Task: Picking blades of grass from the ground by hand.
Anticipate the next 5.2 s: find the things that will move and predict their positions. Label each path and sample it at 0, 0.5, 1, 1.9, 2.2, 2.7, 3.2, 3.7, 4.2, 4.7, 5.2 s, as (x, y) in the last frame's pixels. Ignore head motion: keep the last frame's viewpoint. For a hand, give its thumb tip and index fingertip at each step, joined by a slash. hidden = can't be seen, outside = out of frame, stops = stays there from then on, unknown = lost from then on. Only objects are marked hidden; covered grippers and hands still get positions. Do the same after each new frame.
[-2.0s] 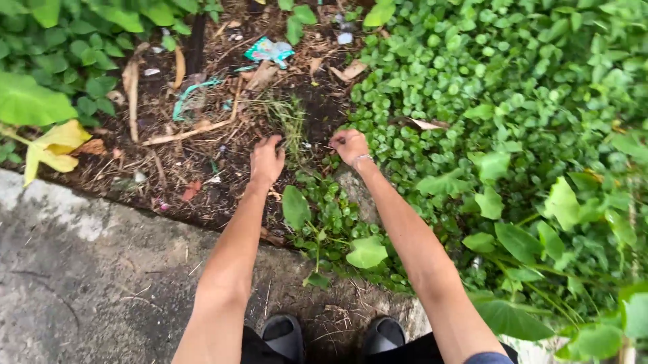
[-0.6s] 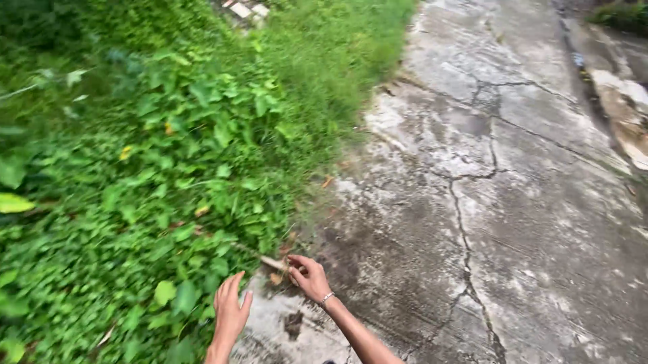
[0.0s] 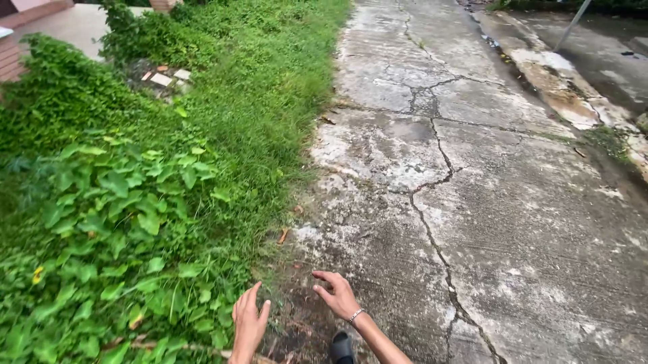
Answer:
green grass stalk: hidden hidden hidden hidden hidden hidden hidden (293, 171) (293, 163) (276, 166) (291, 244)
left hand: (267, 302)/(260, 283) (298, 219)/(289, 207) (321, 159)/(313, 149) (303, 138)/(294, 133) (306, 149)/(300, 145) (311, 176)/(308, 174) (304, 164)/(299, 167) (296, 170)/(296, 171) (293, 161)/(294, 161) (281, 167)/(280, 166) (296, 244)/(295, 246)
right hand: (315, 287)/(313, 273) (344, 202)/(341, 193) (346, 152)/(343, 146) (320, 114)/(315, 112) (319, 128)/(314, 128) (310, 173)/(306, 174) (298, 173)/(296, 173) (298, 174)/(296, 174) (298, 164)/(300, 165) (281, 166)/(284, 167) (304, 235)/(303, 238)

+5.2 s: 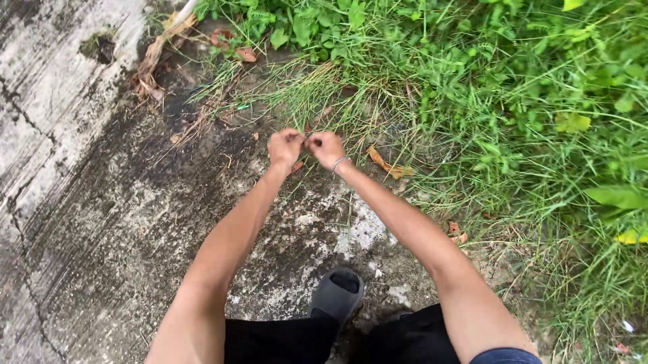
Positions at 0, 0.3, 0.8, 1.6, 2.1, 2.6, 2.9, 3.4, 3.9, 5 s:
green grass stalk: hidden hidden hidden hidden hidden (523, 150) (547, 102) (318, 48) (276, 138) (261, 160)
left hand: (307, 136)/(304, 134) (298, 139)/(283, 131) (448, 179)/(445, 174) (495, 182)/(497, 179) (505, 178)/(511, 170) (567, 175)/(566, 173) (574, 147)/(574, 147) (325, 78)/(327, 79) (287, 120)/(290, 121) (277, 155)/(278, 156)
right hand: (308, 151)/(304, 149) (326, 147)/(323, 141) (478, 166)/(472, 165) (506, 189)/(503, 172) (499, 173)/(497, 174) (560, 177)/(550, 182) (555, 155)/(541, 158) (359, 124)/(352, 120) (330, 124)/(325, 124) (308, 148)/(306, 146)

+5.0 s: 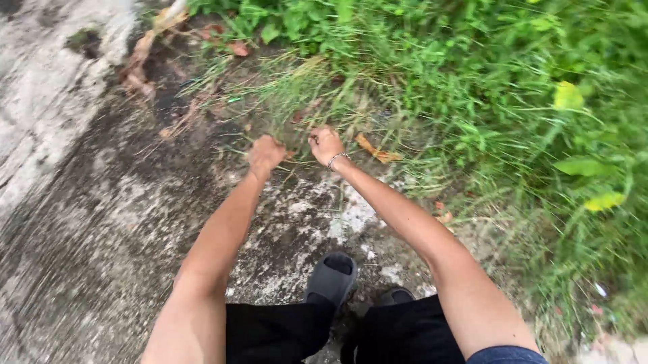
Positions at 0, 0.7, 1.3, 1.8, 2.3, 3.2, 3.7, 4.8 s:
green grass stalk: (258, 157) (224, 156) (224, 156) (224, 156) (224, 156) hidden hidden hidden
green grass stalk: hidden hidden hidden hidden (512, 140) (290, 130) hidden hidden
left hand: (279, 148)/(280, 150) (461, 155)/(463, 157) (488, 164)/(503, 159) (503, 154)/(508, 152) (515, 143)/(514, 146) (295, 137)/(291, 132) (326, 134)/(330, 127) (490, 179)/(506, 184)
right hand: (311, 139)/(309, 138) (507, 147)/(505, 146) (501, 175)/(499, 160) (491, 156)/(487, 153) (502, 152)/(498, 156) (297, 126)/(297, 121) (345, 121)/(342, 118) (503, 178)/(502, 177)

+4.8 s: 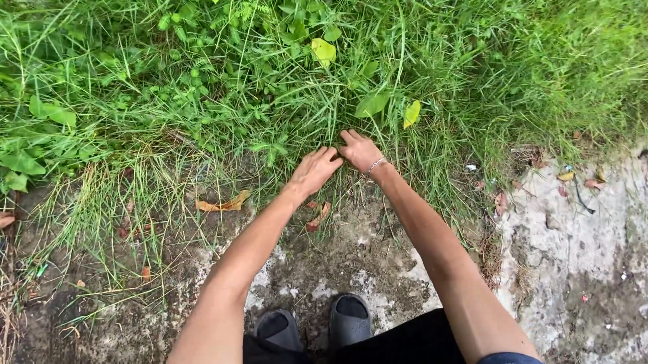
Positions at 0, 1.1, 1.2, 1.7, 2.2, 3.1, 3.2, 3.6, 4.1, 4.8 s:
green grass stalk: hidden (293, 102) (265, 96) (5, 177) (51, 315) hidden hidden hidden hidden hidden
left hand: (325, 169)/(342, 164) (306, 140)/(307, 137) (278, 137)/(284, 132) (57, 204)/(52, 198) (98, 305)/(97, 310) (232, 195)/(241, 190) (231, 188)/(234, 182) (206, 197)/(226, 176) (219, 184)/(231, 179) (204, 171)/(208, 171)
right hand: (343, 153)/(343, 153) (308, 146)/(312, 151) (284, 146)/(287, 155) (88, 214)/(98, 219) (75, 329)/(61, 308) (248, 177)/(241, 178) (259, 178)/(246, 176) (259, 173)/(247, 172) (248, 177)/(244, 178) (213, 158)/(211, 161)

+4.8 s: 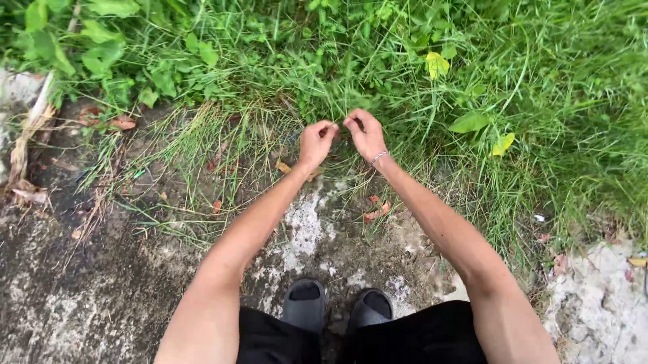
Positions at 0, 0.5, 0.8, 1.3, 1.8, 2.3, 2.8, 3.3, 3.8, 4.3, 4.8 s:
green grass stalk: (341, 106) (209, 127) (140, 193) (183, 214) hidden hidden hidden hidden hidden hidden hidden
green grass stalk: hidden hidden hidden hidden hidden hidden hidden (318, 122) (233, 110) (135, 215) hidden
left hand: (338, 129)/(339, 131) (232, 159)/(228, 150) (158, 203)/(164, 203) (203, 224)/(206, 228) (292, 165)/(297, 161) (307, 154)/(303, 144) (319, 150)/(312, 139) (312, 135)/(316, 127) (248, 124)/(253, 123) (146, 214)/(145, 215) (234, 180)/(237, 177)
right hand: (348, 121)/(345, 122) (232, 148)/(229, 147) (164, 207)/(155, 206) (220, 217)/(216, 216) (308, 161)/(306, 160) (331, 160)/(322, 156) (327, 144)/(315, 136) (329, 137)/(325, 135) (265, 148)/(269, 151) (175, 230)/(161, 230) (261, 190)/(257, 191)

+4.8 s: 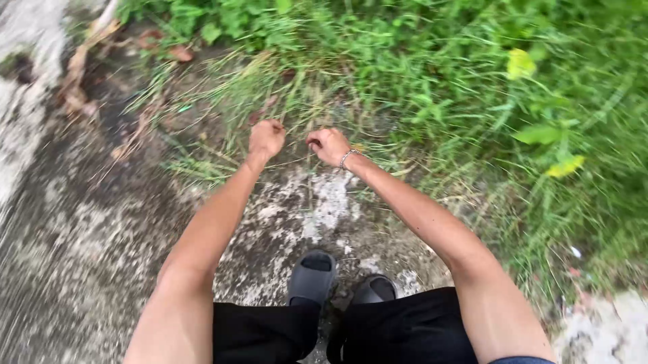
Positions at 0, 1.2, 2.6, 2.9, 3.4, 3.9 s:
green grass stalk: hidden hidden (344, 77) (230, 103) (218, 135) hidden
left hand: (281, 129)/(284, 127) (413, 141)/(413, 135) (351, 94)/(351, 95) (249, 124)/(247, 127) (242, 148)/(223, 150) (381, 129)/(385, 122)
right hand: (310, 145)/(305, 144) (436, 142)/(417, 131) (351, 106)/(349, 106) (252, 133)/(250, 133) (262, 153)/(257, 152) (385, 125)/(381, 121)

